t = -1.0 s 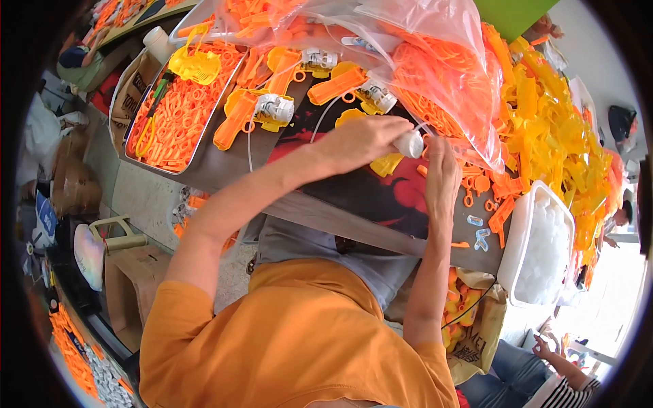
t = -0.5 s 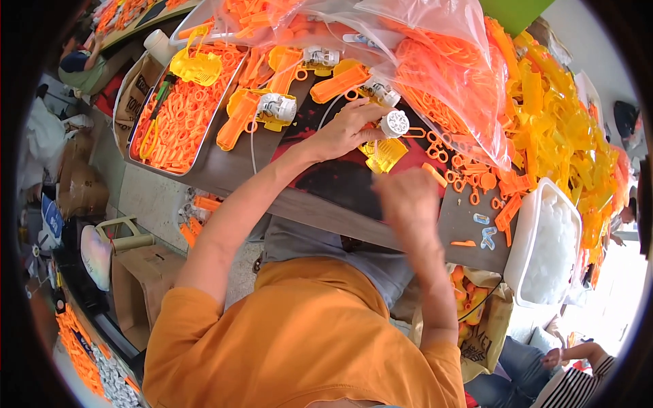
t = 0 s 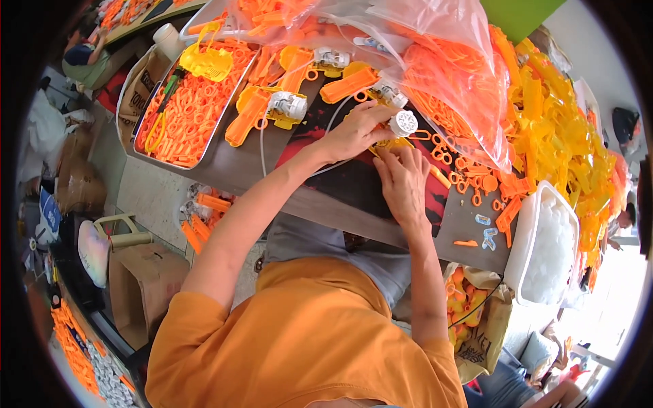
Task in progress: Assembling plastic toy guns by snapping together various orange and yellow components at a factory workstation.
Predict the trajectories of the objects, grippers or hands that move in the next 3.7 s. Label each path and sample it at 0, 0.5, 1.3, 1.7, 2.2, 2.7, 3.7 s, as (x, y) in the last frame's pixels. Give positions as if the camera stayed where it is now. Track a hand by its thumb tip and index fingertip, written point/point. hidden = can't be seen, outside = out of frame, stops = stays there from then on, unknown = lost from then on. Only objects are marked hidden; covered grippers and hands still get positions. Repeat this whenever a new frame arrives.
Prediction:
white cylindrical gun mechanism: (403, 123) (404, 125) (398, 128) (402, 134) (403, 134) (398, 146) (399, 149)
left hand: (394, 137)/(401, 113) (395, 138)/(405, 114) (381, 133)/(403, 117) (381, 130)/(404, 121) (389, 137)/(402, 124) (390, 131)/(397, 120) (376, 147)/(369, 136)
right hand: (378, 161)/(380, 151) (383, 157)/(394, 151) (389, 161)/(419, 124) (389, 161)/(418, 125) (382, 155)/(420, 123) (444, 161)/(447, 157) (385, 168)/(387, 168)

